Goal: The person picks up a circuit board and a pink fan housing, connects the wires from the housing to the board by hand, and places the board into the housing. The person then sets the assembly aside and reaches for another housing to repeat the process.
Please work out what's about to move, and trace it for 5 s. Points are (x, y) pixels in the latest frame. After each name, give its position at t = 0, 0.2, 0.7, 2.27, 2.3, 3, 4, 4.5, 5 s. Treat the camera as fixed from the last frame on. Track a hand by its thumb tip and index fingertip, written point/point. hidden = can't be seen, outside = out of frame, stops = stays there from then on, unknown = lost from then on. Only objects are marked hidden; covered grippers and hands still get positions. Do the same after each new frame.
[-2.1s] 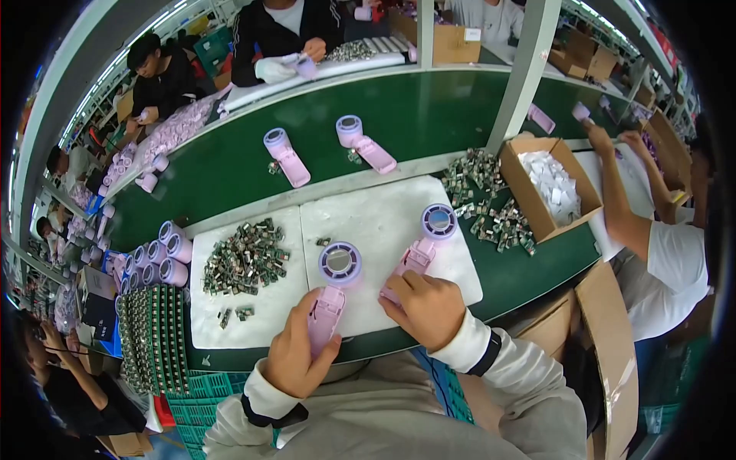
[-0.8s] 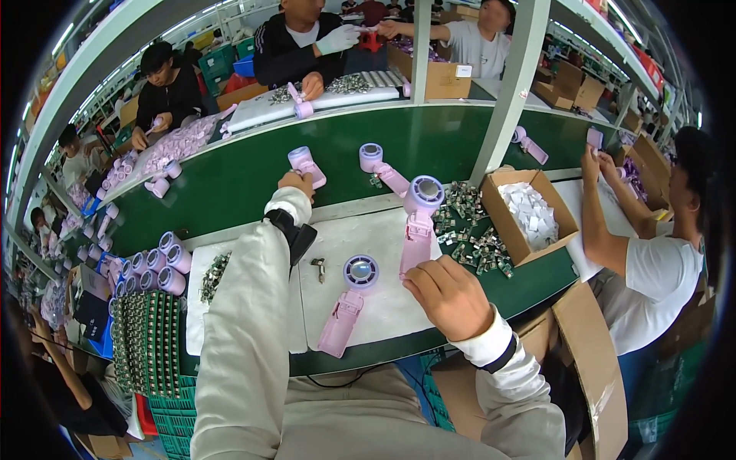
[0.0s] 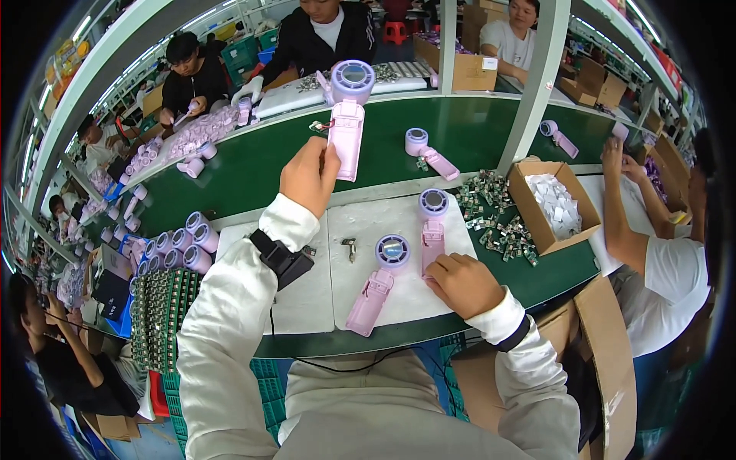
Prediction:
pink fan housing with purple head: (379, 282) (379, 282) (379, 282) (385, 305) (386, 304) (390, 300) (385, 311) stops
pink fan housing with purple head: (347, 117) (362, 141) (349, 203) hidden hidden (311, 275) stops
small green circuit board: hidden hidden hidden hidden hidden (357, 230) (356, 311) (360, 317) (366, 320)
left hand: (333, 150)/(324, 155) (342, 174)/(334, 178) (334, 224)/(333, 234) (352, 243)/(350, 235) (352, 244)/(350, 236) (343, 232)/(360, 226) (356, 322)/(346, 304) (357, 327)/(352, 301) (362, 330)/(359, 307)
right hand: (431, 283)/(433, 277) (433, 278)/(435, 272) (433, 285)/(433, 277) (381, 322)/(375, 314) (381, 322)/(376, 314) (383, 311)/(382, 302) (377, 321)/(374, 313) (381, 321)/(376, 312) (384, 322)/(379, 315)

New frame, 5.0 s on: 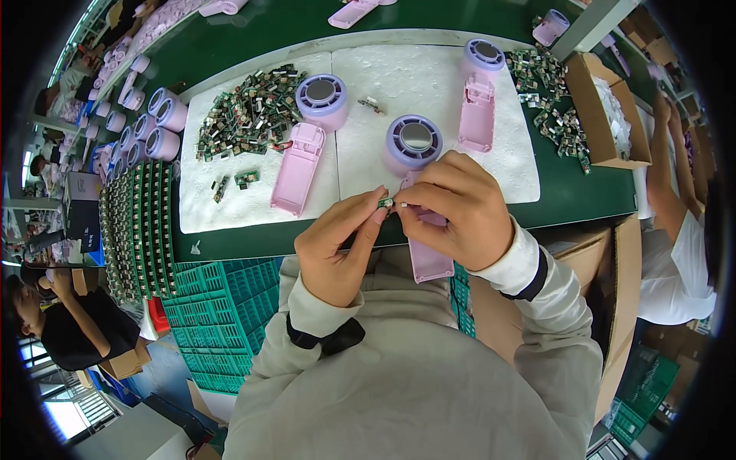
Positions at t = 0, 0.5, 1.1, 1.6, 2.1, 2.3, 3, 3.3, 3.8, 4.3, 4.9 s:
pink fan housing with purple head: (422, 193) (420, 189) (413, 179) (417, 171) (429, 177) (430, 179) (428, 183) (426, 182) (465, 123) outside (451, 0)
pink fan housing with purple head: (480, 93) (480, 93) (480, 93) (480, 93) (480, 93) (480, 93) (480, 93) (480, 93) (480, 93) (480, 88) (465, 151)
small green circuit board: (385, 204) (401, 185) (382, 175) (389, 178) (401, 186) (401, 190) (400, 193) (405, 182) (425, 98) (431, 50) (435, 6)
small green circuit board: (371, 105) (371, 105) (371, 105) (371, 105) (371, 105) (371, 105) (371, 105) (371, 105) (371, 105) (371, 105) (370, 129)
left hand: (379, 218)/(377, 185) (390, 208)/(393, 177) (389, 196)/(390, 165) (393, 197)/(394, 165) (396, 202)/(402, 174) (396, 204)/(402, 175) (393, 208)/(398, 179) (389, 202)/(398, 177) (387, 133)/(376, 96) (393, 42)/outside (370, 151)/(382, 134)
right hand: (410, 209)/(405, 199) (415, 206)/(414, 192) (418, 208)/(406, 187) (425, 188)/(421, 175) (432, 192)/(430, 178) (433, 192)/(430, 181) (426, 199)/(425, 187) (417, 196)/(418, 187) (450, 163)/(473, 125) (436, 158)/(449, 118) (428, 198)/(414, 150)

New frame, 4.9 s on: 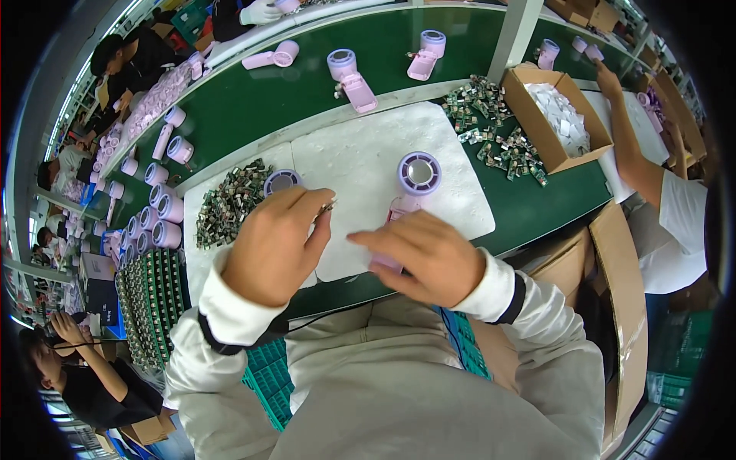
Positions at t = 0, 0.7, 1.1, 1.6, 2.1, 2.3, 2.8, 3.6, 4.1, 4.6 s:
pink fan housing with purple head: (408, 207) (405, 218) (396, 224) (395, 229) (395, 233) (400, 230) (400, 231) (398, 243) (390, 235) (394, 231)
small green circuit board: (325, 208) (401, 286) (396, 278) (361, 229) (365, 235) (362, 232) (370, 231) (383, 237) (375, 233) (370, 236)
left hand: (328, 227)/(335, 211) (396, 294)/(406, 275) (397, 292)/(405, 271) (371, 240)/(368, 221) (378, 241)/(371, 220) (373, 243)/(366, 218) (367, 243)/(365, 209) (376, 254)/(376, 226) (377, 251)/(370, 223) (372, 254)/(367, 226)
right hand: (386, 255)/(360, 220) (401, 234)/(392, 223) (385, 238)/(387, 223) unknown

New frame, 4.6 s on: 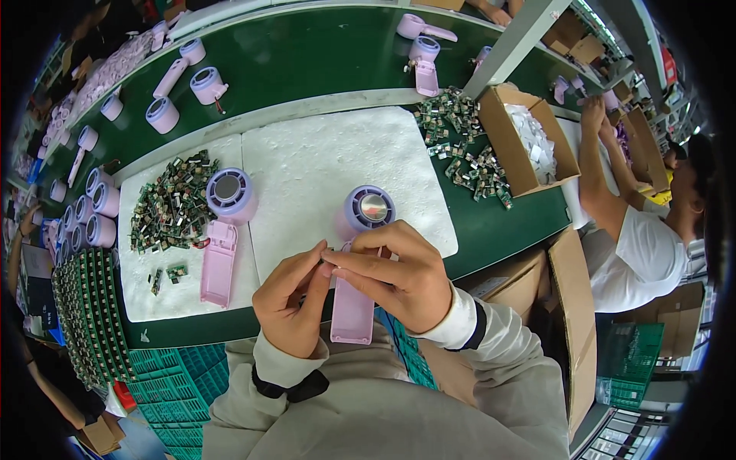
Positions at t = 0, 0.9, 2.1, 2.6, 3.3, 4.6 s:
pink fan housing with purple head: (360, 258) (367, 263) (273, 60) (288, 47) stops
small green circuit board: (327, 255) (346, 254) (380, 59) hidden hidden hidden
purple and pink fan head: (162, 114) (162, 114) (162, 114) (162, 114) (162, 114) (257, 75)
left hand: (326, 272)/(322, 241) (336, 272)/(337, 242) (327, 268)/(315, 241) (341, 276)/(341, 265) (346, 276)/(346, 268) (374, 271)/(373, 260)
right hand: (351, 275)/(336, 255) (368, 259)/(355, 233) (403, 72)/(417, 68) (465, 95)/(470, 93) (436, 82)/(445, 79) (290, 79)/(313, 52)

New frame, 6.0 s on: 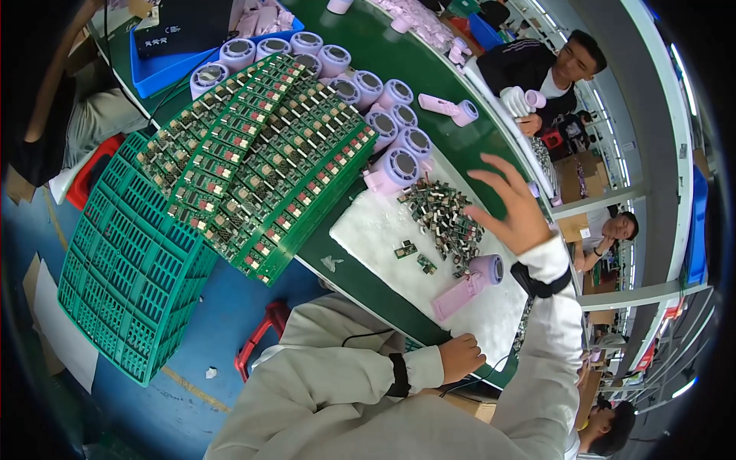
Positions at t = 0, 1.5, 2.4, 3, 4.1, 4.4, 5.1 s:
pink fan housing with purple head: (471, 285) (425, 308) (82, 272) (84, 124) (124, 32) (166, 25) (166, 25)
left hand: (471, 366)/(472, 361) (423, 317)/(417, 334) (79, 204)/(93, 200) (83, 126)/(99, 120) (85, 61)/(95, 61) (74, 94)/(94, 92) (174, 315)/(172, 304)
right hand: (472, 213)/(475, 174) (453, 314)/(472, 281) (399, 338)/(389, 305) (409, 344)/(394, 307) (409, 344)/(390, 318) (408, 344)/(390, 318) (398, 329)/(378, 302)

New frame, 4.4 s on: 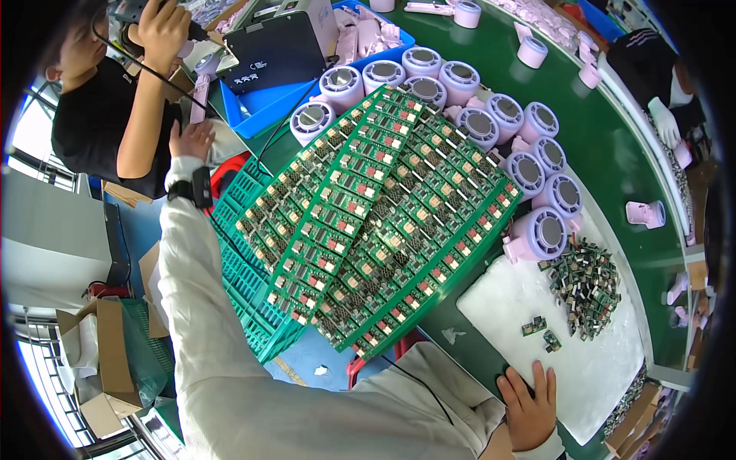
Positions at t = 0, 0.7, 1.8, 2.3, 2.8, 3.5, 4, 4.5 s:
small green circuit board: (534, 327) (534, 327) (515, 329) (507, 341) (555, 425) (549, 432) (542, 414) (531, 392)
pink fan housing with purple head: (646, 214) (646, 214) (639, 226) (651, 322) (569, 410) (582, 417) (572, 416) (572, 416)
pink round fan head shell: hidden hidden (631, 128) (631, 128) (631, 128) (631, 128) (629, 134) (666, 224)
left hand: (161, 123)/(185, 117) (279, 342)/(278, 330) (495, 333)/(513, 327) (499, 349)/(512, 342) (545, 426)/(560, 416) (539, 438)/(555, 428) (500, 411)/(506, 399) (525, 402)/(538, 389)
right hand: (507, 405)/(498, 380) (502, 394)/(490, 369) (626, 215)/(620, 230) (632, 339)/(625, 345) (549, 428)/(558, 422) (587, 428)/(598, 414) (627, 151)/(629, 141) (646, 242)/(647, 226)

